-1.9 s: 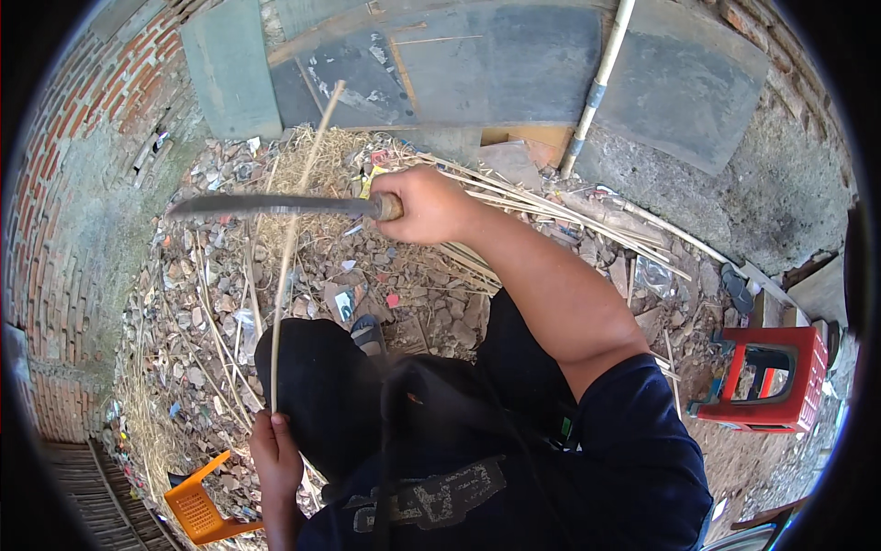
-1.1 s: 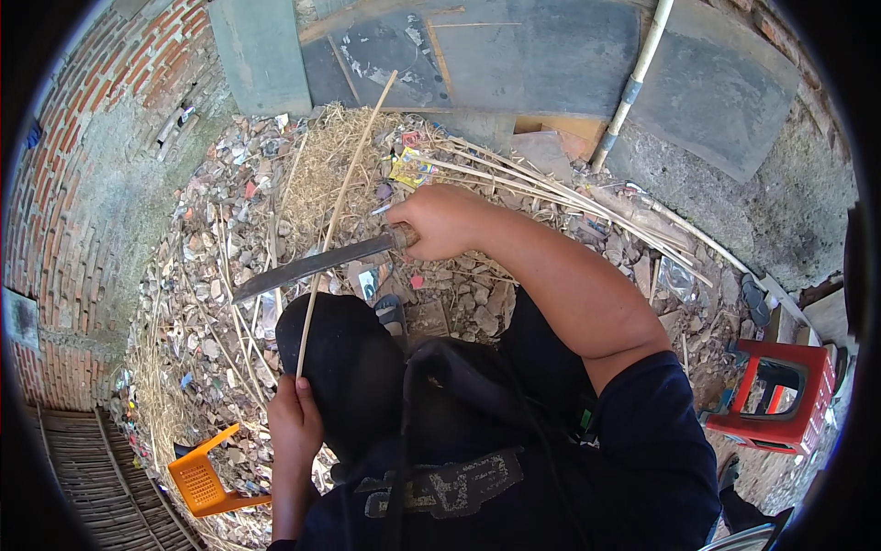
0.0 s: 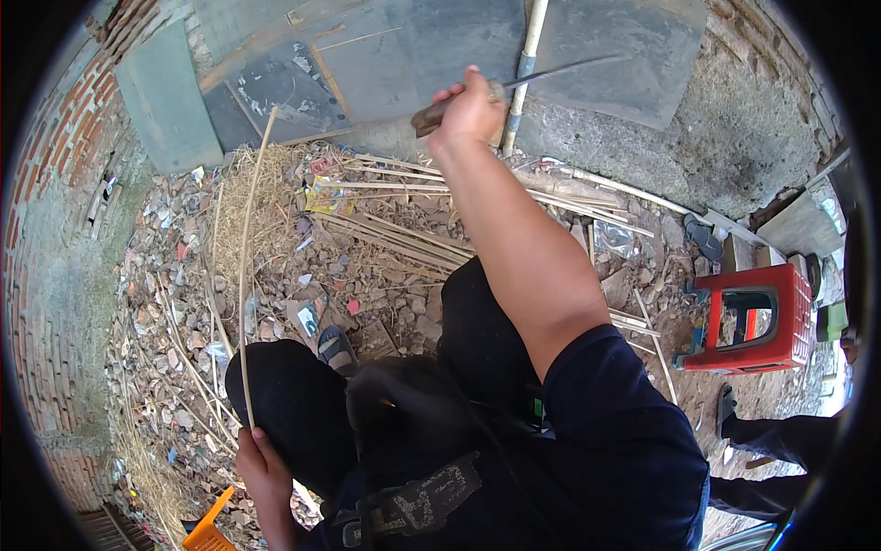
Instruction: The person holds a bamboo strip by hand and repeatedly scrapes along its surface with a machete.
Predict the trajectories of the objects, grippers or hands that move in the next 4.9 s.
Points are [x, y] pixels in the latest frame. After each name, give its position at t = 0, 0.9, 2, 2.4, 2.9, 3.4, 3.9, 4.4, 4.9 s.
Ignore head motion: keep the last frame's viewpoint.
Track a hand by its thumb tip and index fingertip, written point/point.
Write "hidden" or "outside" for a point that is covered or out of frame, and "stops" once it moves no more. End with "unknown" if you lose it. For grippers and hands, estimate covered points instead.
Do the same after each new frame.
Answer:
machete: [523, 80] [392, 43] [247, 317] [247, 289] [251, 315] [257, 278] [243, 286] [250, 329] [252, 317]
long thin bamboo strip: [242, 296] [243, 293] [258, 313] [265, 318] [273, 320] [266, 315] [262, 312] [269, 311] [262, 316]
right hand: [473, 69]/[469, 80] [363, 104]/[378, 96] [325, 297]/[317, 285] [326, 273]/[323, 265] [329, 276]/[324, 263] [332, 272]/[330, 260] [324, 272]/[319, 263] [324, 280]/[317, 273] [329, 268]/[321, 259]

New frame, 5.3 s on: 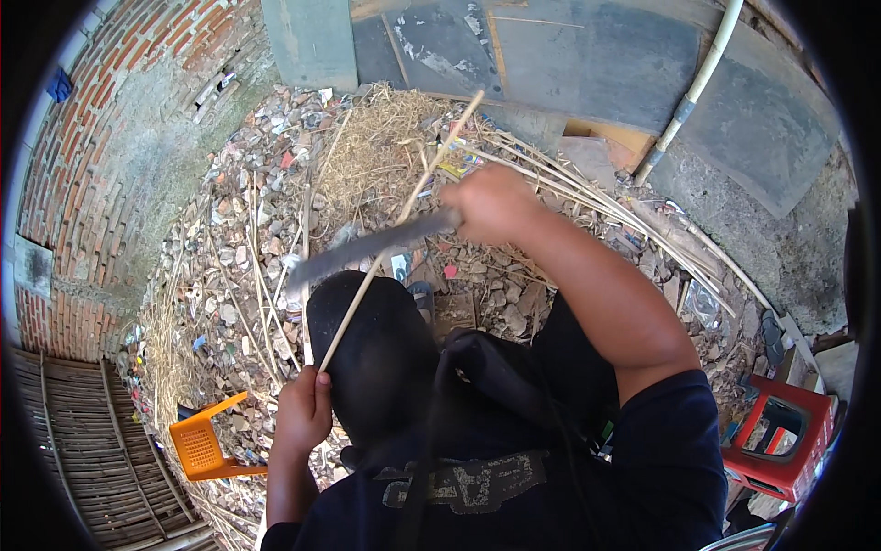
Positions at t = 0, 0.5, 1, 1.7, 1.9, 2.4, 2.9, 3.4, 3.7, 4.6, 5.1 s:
machete: [374, 244] [412, 157] [441, 140] [540, 90] [491, 67] [381, 180] [392, 142] [376, 177] [384, 220] [413, 155] [404, 166]
long thin bamboo strip: [381, 253] [382, 246] [374, 254] [311, 236] [360, 237] [408, 251] [392, 246] [396, 226] [380, 239] [385, 251] [389, 252]
left hand: [322, 377]/[319, 393] [313, 393]/[312, 407] [300, 401]/[301, 413] [284, 400]/[290, 419] [307, 392]/[313, 403] [326, 395]/[321, 398] [301, 417]/[296, 420] [326, 397]/[324, 408] [326, 390]/[325, 404] [327, 393]/[322, 404] [323, 397]/[317, 407]
right hand: [471, 214]/[467, 206] [495, 189]/[490, 181] [519, 173]/[512, 161] [545, 138]/[550, 130] [522, 139]/[525, 122] [478, 196]/[465, 170] [480, 182]/[474, 151] [479, 188]/[468, 148] [480, 220]/[474, 203] [489, 190]/[487, 179] [484, 199]/[479, 187]

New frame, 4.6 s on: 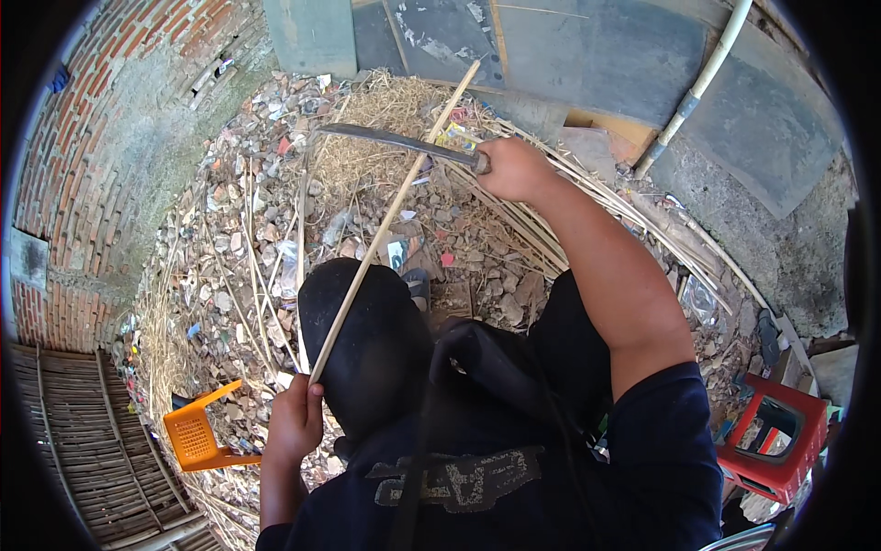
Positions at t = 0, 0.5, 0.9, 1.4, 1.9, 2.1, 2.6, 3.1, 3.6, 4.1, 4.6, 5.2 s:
machete: [406, 142] [397, 153] [415, 137] [386, 182] [400, 171] [494, 70] [462, 105] [386, 184] [419, 143] [511, 92] [511, 59] [499, 57]
long thin bamboo strip: [377, 240] [381, 240] [382, 239] [380, 239] [385, 232] [387, 240] [393, 235] [380, 239] [376, 243] [392, 234] [336, 180] [348, 191]
left hand: [319, 384]/[314, 396] [315, 388]/[309, 398] [313, 395]/[309, 406] [307, 404]/[306, 413] [304, 405]/[304, 414] [300, 406]/[301, 410] [300, 399]/[302, 407] [304, 399]/[303, 414] [306, 396]/[306, 407] [303, 392]/[302, 402] [297, 384]/[304, 391] [296, 376]/[297, 363]
right hand: [483, 178]/[481, 167] [478, 187]/[473, 175] [493, 174]/[487, 162] [480, 185]/[473, 169] [502, 162]/[494, 149] [533, 138]/[533, 126] [525, 151]/[518, 141] [489, 186]/[481, 175] [498, 174]/[496, 165] [533, 147]/[535, 138] [525, 129]/[531, 122] [522, 129]/[529, 118]

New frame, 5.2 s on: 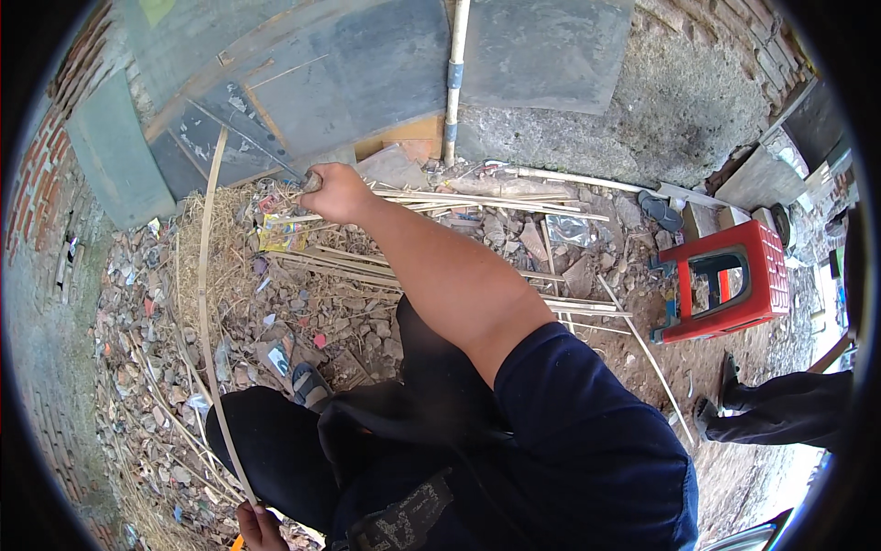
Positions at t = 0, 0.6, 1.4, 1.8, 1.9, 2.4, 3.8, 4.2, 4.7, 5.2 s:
machete: [257, 146] [276, 130] [208, 298] [214, 327] [211, 339] [228, 356] [228, 333] [211, 333] [214, 332] [208, 343]
long thin bamboo strip: [204, 331] [191, 313] [218, 332] [245, 341] [242, 346] [246, 353] [237, 348] [220, 344] [217, 339] [216, 336]
left hand: [257, 506]/[254, 495] [255, 503]/[266, 509] [265, 503]/[279, 513] [269, 495]/[278, 504] [270, 497]/[279, 506] [269, 496]/[277, 507] [269, 493]/[276, 508] [259, 498]/[268, 512] [255, 496]/[250, 489] [252, 493]/[259, 501]
right hand: [303, 200]/[308, 184] [306, 190]/[313, 171] [288, 271]/[279, 254] [293, 301]/[288, 292] [291, 310]/[285, 299] [294, 306]/[288, 296] [295, 276]/[281, 265] [285, 297]/[271, 285] [284, 299]/[269, 288] [283, 305]/[268, 291]

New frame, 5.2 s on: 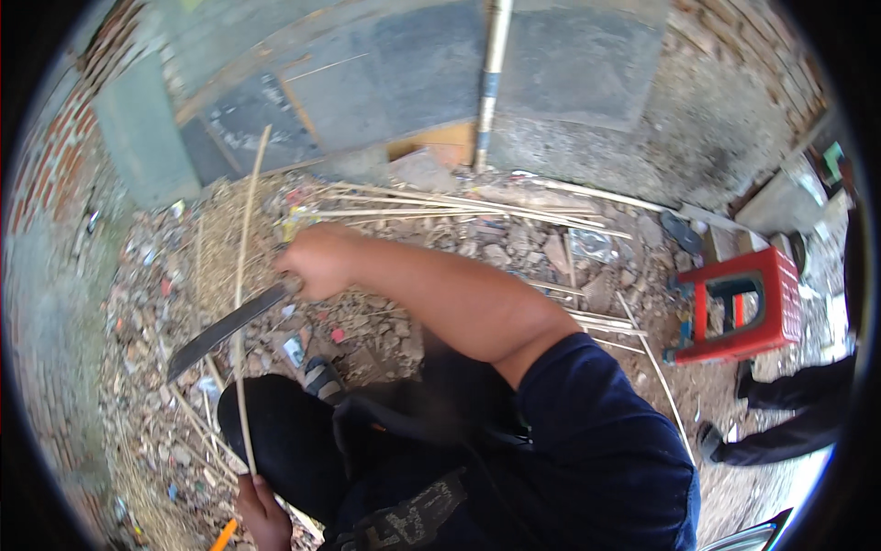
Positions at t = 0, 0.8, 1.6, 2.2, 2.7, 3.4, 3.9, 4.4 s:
machete: [231, 322] [242, 309] [239, 334] [252, 268] [239, 302] [247, 254] [259, 163] [233, 228]
long thin bamboo strip: [238, 317] [255, 341] [258, 344] [271, 348] [265, 342] [267, 334] [257, 318] [240, 324]
left hand: [256, 476]/[262, 485] [265, 470]/[268, 482] [267, 469]/[267, 479] [265, 468]/[263, 481] [267, 469]/[266, 479] [266, 469]/[265, 481] [262, 475]/[266, 483] [262, 486]/[280, 494]
right hand: [311, 292]/[297, 278] [323, 288]/[313, 279] [317, 286]/[310, 278] [329, 264]/[320, 254] [320, 269]/[315, 264] [328, 249]/[325, 244] [326, 213]/[327, 196] [317, 233]/[308, 215]

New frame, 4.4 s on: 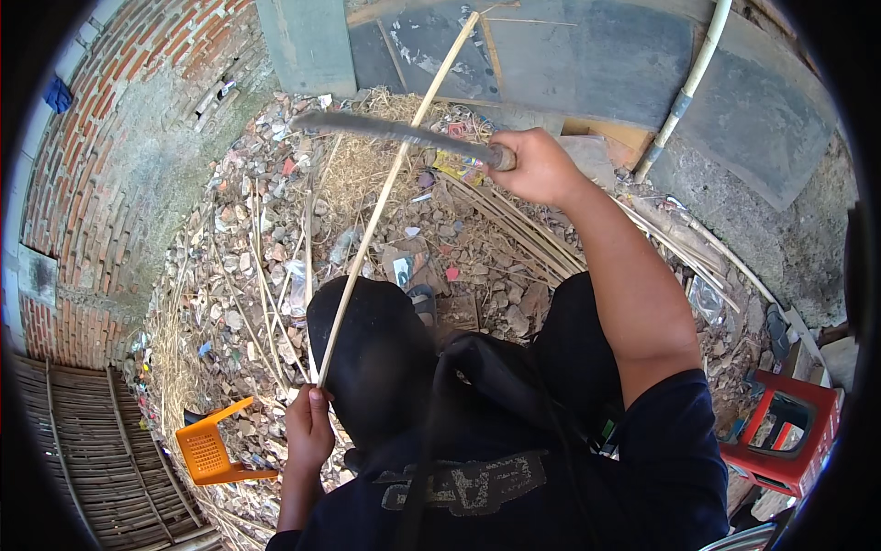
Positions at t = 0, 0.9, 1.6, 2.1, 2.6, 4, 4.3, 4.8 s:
machete: [406, 132] [376, 196] [414, 159] [364, 233] [374, 204] [384, 197] [418, 142] [422, 115]
long thin bamboo strip: [372, 226] [389, 248] [397, 260] [377, 253] [377, 254] [383, 271] [382, 272] [378, 261]
left hand: [318, 388]/[328, 401] [333, 389]/[335, 401] [332, 385]/[330, 395] [330, 386]/[330, 396] [329, 386]/[327, 394] [324, 382]/[318, 391] [324, 381]/[319, 391] [322, 381]/[315, 384]
right hand: [493, 171]/[488, 150] [467, 222]/[464, 207] [488, 197]/[486, 187] [465, 231]/[462, 219] [474, 215]/[469, 205] [477, 213]/[473, 199] [489, 186]/[491, 174] [478, 182]/[489, 168]

